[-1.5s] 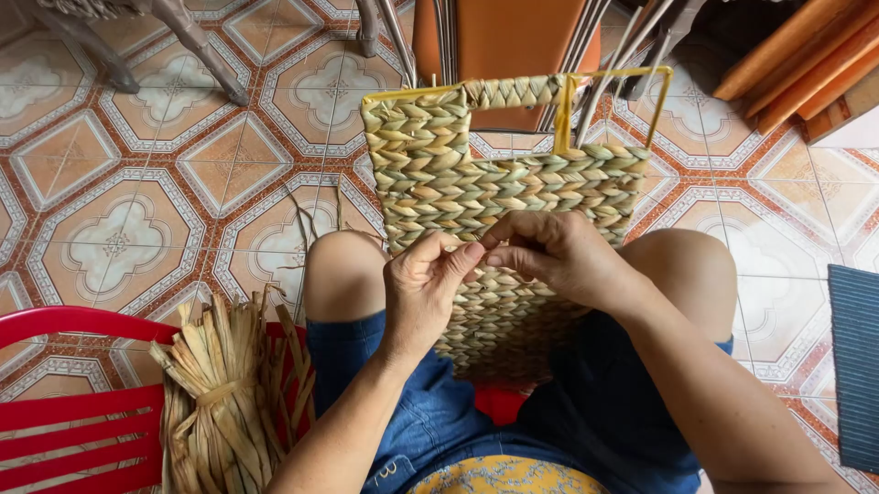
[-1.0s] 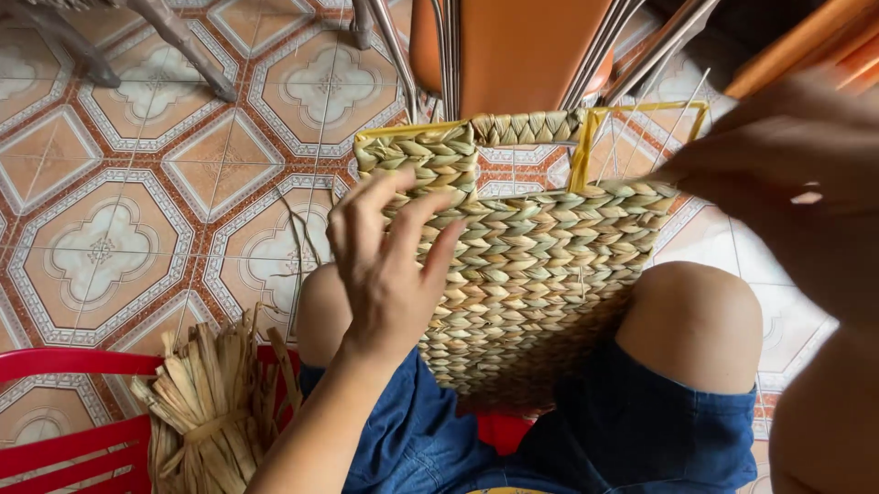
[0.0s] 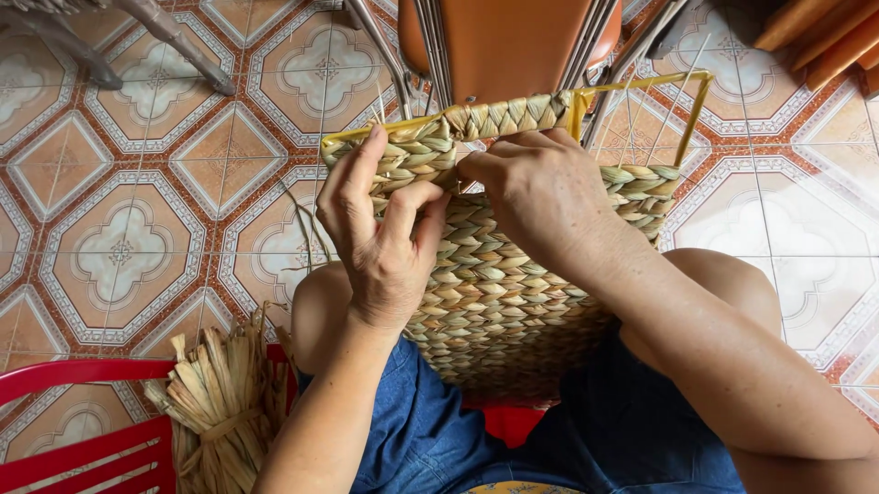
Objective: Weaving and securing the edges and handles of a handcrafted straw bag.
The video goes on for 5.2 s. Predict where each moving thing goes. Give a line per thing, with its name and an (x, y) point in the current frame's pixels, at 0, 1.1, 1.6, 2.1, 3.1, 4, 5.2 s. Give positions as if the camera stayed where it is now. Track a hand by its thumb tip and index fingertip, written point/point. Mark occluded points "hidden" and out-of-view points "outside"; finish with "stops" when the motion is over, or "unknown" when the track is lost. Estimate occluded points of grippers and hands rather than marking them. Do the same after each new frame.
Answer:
flat straw strand: (456, 173) (460, 192) (459, 197) (459, 197) (470, 200) (540, 229) (478, 231)
left hand: (436, 189)/(428, 191) (424, 218)/(439, 209) (446, 223)/(439, 212) (449, 213)/(437, 214) (449, 224)/(437, 229) (459, 207)/(452, 193) (466, 212)/(463, 201)
right hand: (494, 167)/(470, 164) (465, 174)/(458, 180) (473, 181)/(459, 188) (474, 179)/(466, 188) (497, 207)/(498, 195) (598, 270)/(610, 246) (489, 195)/(481, 158)

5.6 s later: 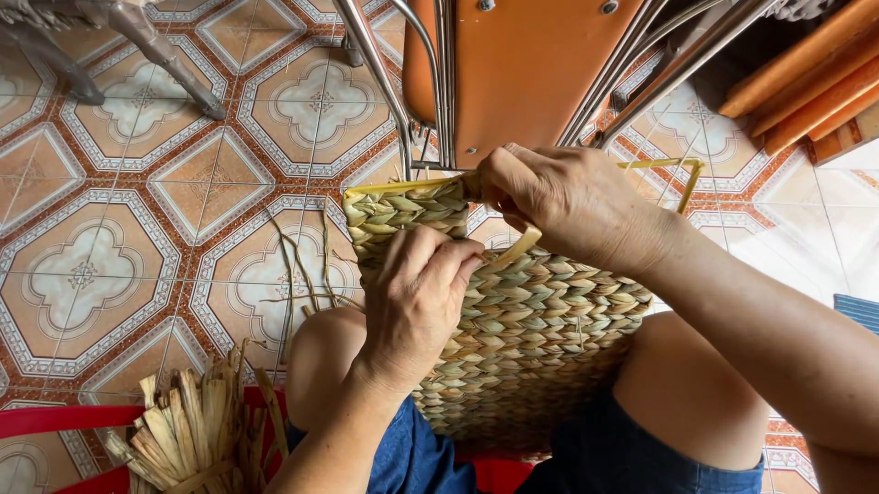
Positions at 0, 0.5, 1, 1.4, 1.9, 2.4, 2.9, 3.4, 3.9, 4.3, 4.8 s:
woven straw bag panel: (511, 302) (514, 293) (515, 292) (517, 282) (520, 281) (520, 282) (522, 289) stops
flat straw strand: (514, 251) (518, 239) (497, 224) (498, 204) (500, 210) (511, 217) (515, 225) (517, 229) (472, 283) (477, 305) (469, 298)
left hand: (478, 261)/(473, 249) (478, 259)/(475, 245) (475, 248)/(464, 243) (463, 242)/(454, 236) (455, 281)/(468, 248) (454, 276)/(463, 248) (459, 277)/(468, 252) (475, 271)/(462, 256) (456, 324)/(441, 320) (461, 372)/(446, 369) (476, 365)/(446, 335)
right hand: (498, 203)/(506, 186) (684, 91)/(674, 96) (532, 222)/(507, 223) (493, 187)/(465, 186) (482, 220)/(459, 225) (488, 235)/(469, 241) (492, 234)/(471, 233) (496, 220)/(469, 209) (711, 135)/(690, 127) (505, 273)/(504, 238) (497, 250)/(494, 238)

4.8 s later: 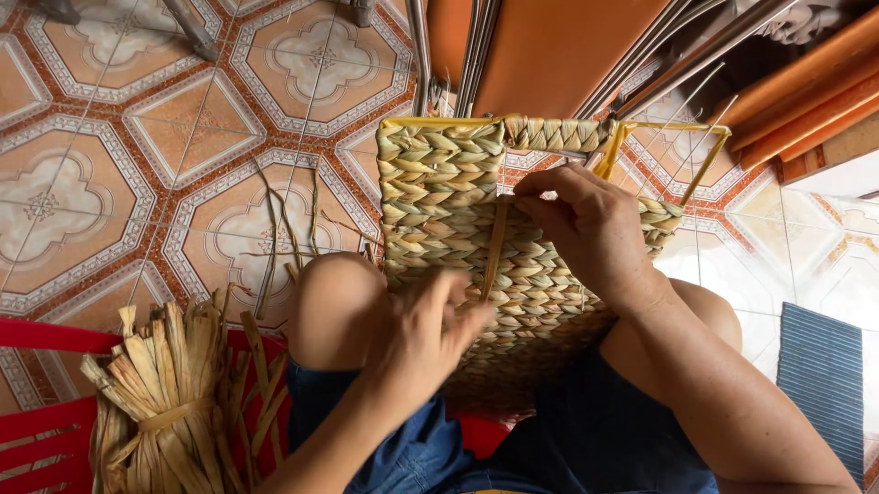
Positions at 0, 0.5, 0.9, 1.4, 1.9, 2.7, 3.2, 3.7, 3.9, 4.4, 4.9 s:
woven straw bag panel: (532, 254) (529, 252) (528, 257) (530, 256) (520, 255) (532, 220) (538, 218) (533, 224) (533, 221) (529, 222) (531, 214)
flat straw strand: (494, 247) (481, 244) (478, 321) (555, 134) (569, 78) (512, 139) (538, 120) (523, 169) (559, 119) (535, 116) (552, 127)
left hand: (493, 313)/(463, 284) (472, 273)/(459, 281) (470, 358)/(461, 361) (504, 191)/(492, 187) (491, 199)/(496, 173) (492, 191)/(494, 165) (483, 195)/(485, 175) (482, 198)/(487, 182) (482, 198)/(487, 181) (495, 210)/(496, 191) (496, 209)/(497, 190)
right hand: (527, 203)/(526, 191) (525, 203)/(528, 196) (502, 269)/(497, 235) (582, 97)/(584, 84) (633, 64)/(612, 68) (498, 153)/(486, 148) (539, 98)/(560, 71) (567, 102)/(560, 74) (572, 109)/(563, 100) (530, 157)/(518, 160) (504, 168)/(487, 166)

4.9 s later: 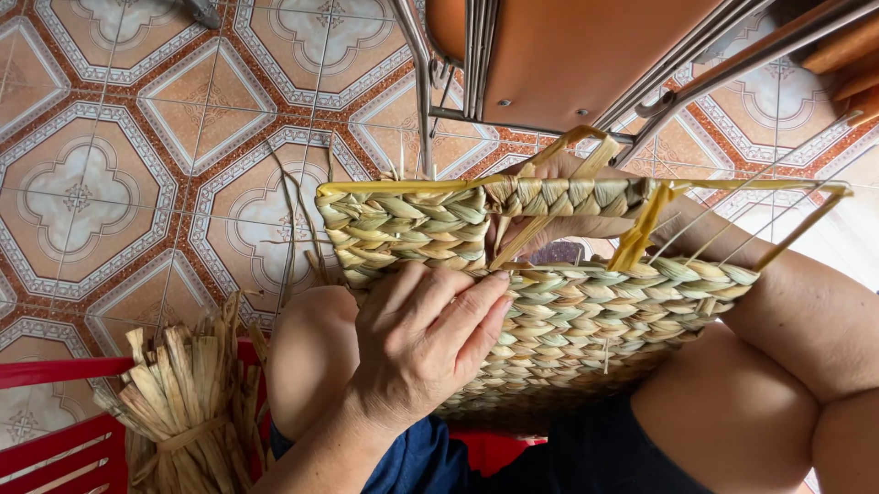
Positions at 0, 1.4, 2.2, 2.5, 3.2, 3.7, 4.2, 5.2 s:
woven straw bag panel: (549, 302) (541, 359) (537, 351) (544, 343) (554, 313) (558, 319) (551, 329) (559, 303)
flat straw strand: (584, 165) (521, 257) (554, 149) (563, 139) (512, 245) (567, 147) (539, 217) (536, 211)
left hand: (502, 293)/(501, 276) (479, 302)/(501, 275) (491, 301)/(517, 271) (502, 283)/(518, 252) (500, 276)/(496, 272) (501, 286)/(499, 285) (508, 299)/(510, 296) (507, 298)/(540, 274)
right hand: (520, 206)/(499, 197) (515, 350)/(521, 324) outside/(719, 33) (658, 118)/(626, 120) (517, 207)/(499, 213) (582, 98)/(604, 60) (601, 131)/(592, 116) (537, 231)/(518, 231)

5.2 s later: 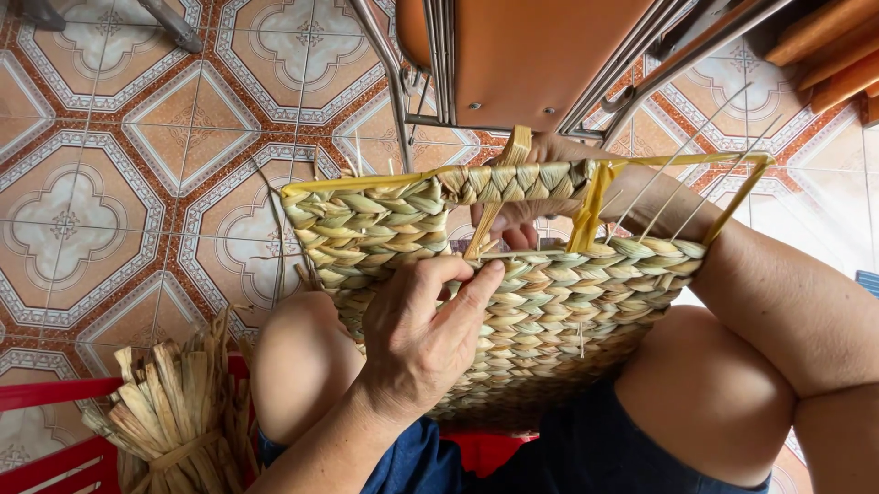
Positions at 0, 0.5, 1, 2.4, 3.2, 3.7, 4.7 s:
woven straw bag panel: (519, 292) (517, 296) (511, 319) (497, 332) (502, 301) (508, 299) (504, 307)
flat straw strand: (494, 206) (482, 216) (463, 300) (477, 158) (514, 127) (480, 150) (470, 233)
left hand: (470, 291)/(497, 265) (494, 279)/(491, 267) (472, 287)/(465, 266) (483, 259)/(467, 261) (476, 254)/(465, 244) (477, 262)/(464, 253) (479, 293)/(487, 268)
right hand: (500, 226)/(484, 228) (503, 232)/(490, 230) (759, 161)/(743, 134) outside (491, 209)/(476, 200) (504, 121)/(501, 106) (511, 209)/(492, 204)

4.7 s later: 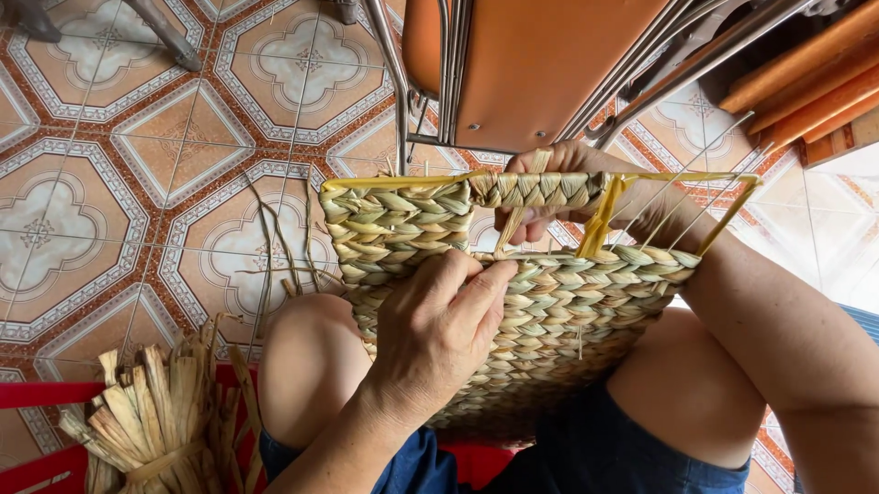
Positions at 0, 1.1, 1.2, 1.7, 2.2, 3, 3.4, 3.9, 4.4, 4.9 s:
woven straw bag panel: (522, 302) (525, 309) (525, 309) (508, 332) (498, 315) (509, 312) (505, 303) stops
flat straw strand: (515, 220) (519, 243) (517, 241) (530, 256) (558, 349) (556, 167) (512, 223) (536, 167) (519, 239) (532, 242)
left hand: (500, 288)/(510, 263) (509, 290)/(501, 298) (504, 297)/(496, 282) (471, 277)/(507, 239) (468, 268)/(491, 246) (491, 276)/(519, 247) (487, 260)/(495, 251) (469, 276)/(487, 269) (473, 287)/(499, 272) (480, 286)/(500, 273)
right hand: (526, 214)/(508, 209) (533, 219)/(508, 205) (574, 157)/(555, 142) (520, 315)/(514, 283) (646, 468)/(643, 470) (565, 201)/(548, 157) (514, 235)/(496, 222) (539, 119)/(557, 67) (531, 164)/(512, 169) (508, 246)/(494, 239)

